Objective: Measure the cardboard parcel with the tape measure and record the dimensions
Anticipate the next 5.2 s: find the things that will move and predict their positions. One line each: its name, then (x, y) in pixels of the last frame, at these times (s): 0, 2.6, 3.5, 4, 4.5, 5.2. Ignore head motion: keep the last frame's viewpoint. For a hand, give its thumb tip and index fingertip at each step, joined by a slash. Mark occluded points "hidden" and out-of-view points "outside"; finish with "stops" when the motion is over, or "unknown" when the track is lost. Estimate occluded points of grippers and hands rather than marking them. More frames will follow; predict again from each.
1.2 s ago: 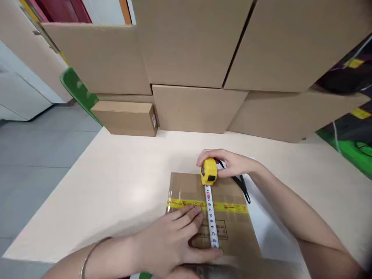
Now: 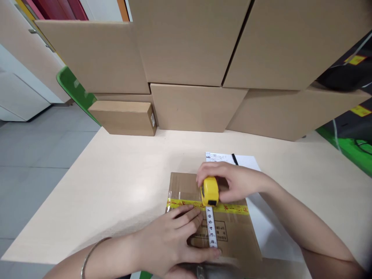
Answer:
yellow tape measure: (210, 191) (214, 186) (221, 178) (225, 174) (170, 184) (206, 203)
cardboard parcel with yellow tape: (214, 217) (207, 203) (206, 200) (206, 200) (206, 205) (204, 221)
left hand: outside/(221, 254) (170, 232)/(168, 190) (168, 228)/(165, 188) (168, 230)/(163, 184) (166, 228)/(164, 175) (169, 186)/(173, 178)
right hand: (220, 195)/(201, 190) (210, 199)/(209, 184) unknown

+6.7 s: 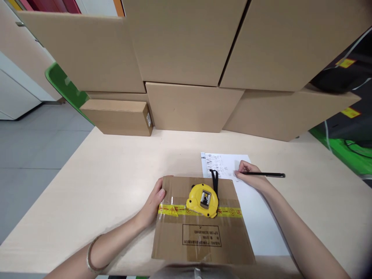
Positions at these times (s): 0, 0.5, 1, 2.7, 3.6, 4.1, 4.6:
yellow tape measure: (203, 201) (203, 201) (203, 201) (163, 204) (259, 194) (188, 205) (209, 220)
black pen: (262, 174) (262, 174) (251, 165) (231, 173) stops
left hand: (163, 187)/(173, 180) (162, 188)/(173, 180) (162, 188)/(173, 179) (165, 192)/(173, 183) (166, 202)/(174, 187) (158, 190)/(174, 185) (168, 190)/(176, 177)
right hand: (231, 172)/(243, 174) (231, 173)/(243, 175) (230, 171)/(242, 179) (159, 217)/(154, 199) (256, 203)/(246, 188) (190, 213)/(179, 202) (207, 223)/(194, 218)

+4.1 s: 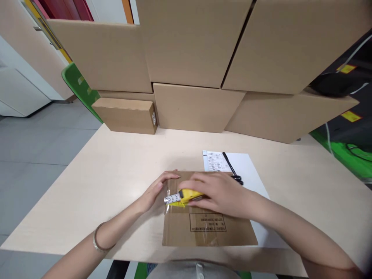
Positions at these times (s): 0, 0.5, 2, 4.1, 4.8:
yellow tape measure: (191, 195) (210, 207) (203, 170) (267, 193) (183, 176)
cardboard parcel with yellow tape: (208, 209) (208, 209) (208, 209) (205, 204) (207, 196)
left hand: (163, 182)/(177, 178) (172, 182)/(179, 171) (204, 255)/(222, 237) (166, 181)/(167, 162) (170, 221)/(155, 167)
right hand: (192, 202)/(182, 192) (208, 209)/(196, 202) (210, 173)/(196, 171) (268, 190)/(266, 194) (180, 190)/(182, 175)

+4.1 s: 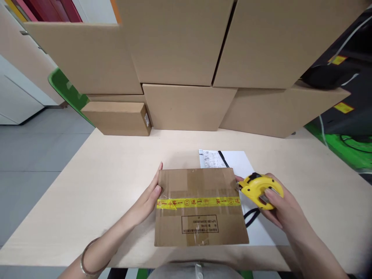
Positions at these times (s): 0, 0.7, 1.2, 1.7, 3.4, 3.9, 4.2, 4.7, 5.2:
yellow tape measure: (262, 191) (174, 179) (251, 181) (275, 185) (193, 198) stops
cardboard parcel with yellow tape: (199, 206) (201, 197) (203, 192) (204, 192) (196, 205) stops
black pen: (225, 161) (225, 161) (225, 161) (225, 161) (232, 156) (251, 163) (251, 164) (251, 163) (223, 160)
left hand: (159, 185)/(161, 165) (164, 226)/(145, 171) (165, 222)/(166, 188) (166, 223)/(166, 188) unknown
right hand: (261, 188)/(259, 192) (169, 196)/(172, 179) (249, 195)/(246, 185) (270, 193)/(268, 184) (230, 159)/(232, 168) (224, 169)/(234, 169) (224, 170)/(234, 171) (224, 170)/(233, 171) (221, 166)/(234, 175)

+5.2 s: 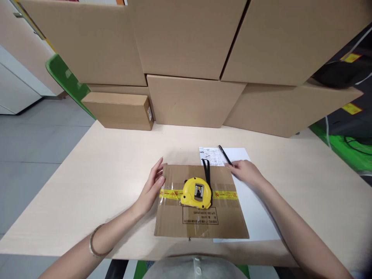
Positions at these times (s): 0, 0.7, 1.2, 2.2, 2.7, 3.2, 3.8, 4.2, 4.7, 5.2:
yellow tape measure: (197, 193) (189, 197) (167, 188) (256, 184) (187, 179) (224, 247) (207, 163) (210, 153) (239, 213) (260, 186)
left hand: (162, 176)/(163, 160) (152, 174)/(172, 176) (153, 178)/(171, 175) (164, 184)/(171, 177) (160, 199)/(172, 176) (175, 216)/(185, 193) (194, 256)/(214, 234) (195, 265)/(210, 231) (165, 226)/(176, 193) (158, 178)/(163, 158)
right hand: (223, 163)/(237, 173) (185, 213)/(185, 183) (173, 197)/(153, 180) (258, 192)/(244, 175) (188, 184)/(174, 174) (234, 253)/(214, 248) (212, 165)/(198, 161) (214, 156)/(201, 151) (245, 220)/(232, 205) (256, 190)/(254, 178)

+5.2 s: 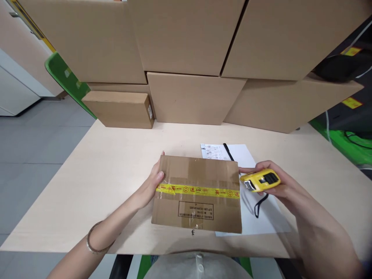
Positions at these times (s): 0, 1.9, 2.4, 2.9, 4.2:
yellow tape measure: (261, 181) (174, 179) (196, 189) (194, 193) (194, 193)
cardboard parcel with yellow tape: (198, 193) (202, 183) (198, 192) (195, 186) (196, 190)
black pen: (229, 153) (229, 153) (229, 153) (229, 153) (257, 157)
left hand: (161, 174)/(165, 155) (169, 209)/(159, 155) (162, 170)/(169, 158) (161, 164)/(168, 162) (157, 160)/(169, 161)
right hand: (257, 184)/(255, 173) (180, 182)/(170, 172) (191, 192)/(185, 175) (236, 152)/(244, 164) (226, 165)/(234, 168)

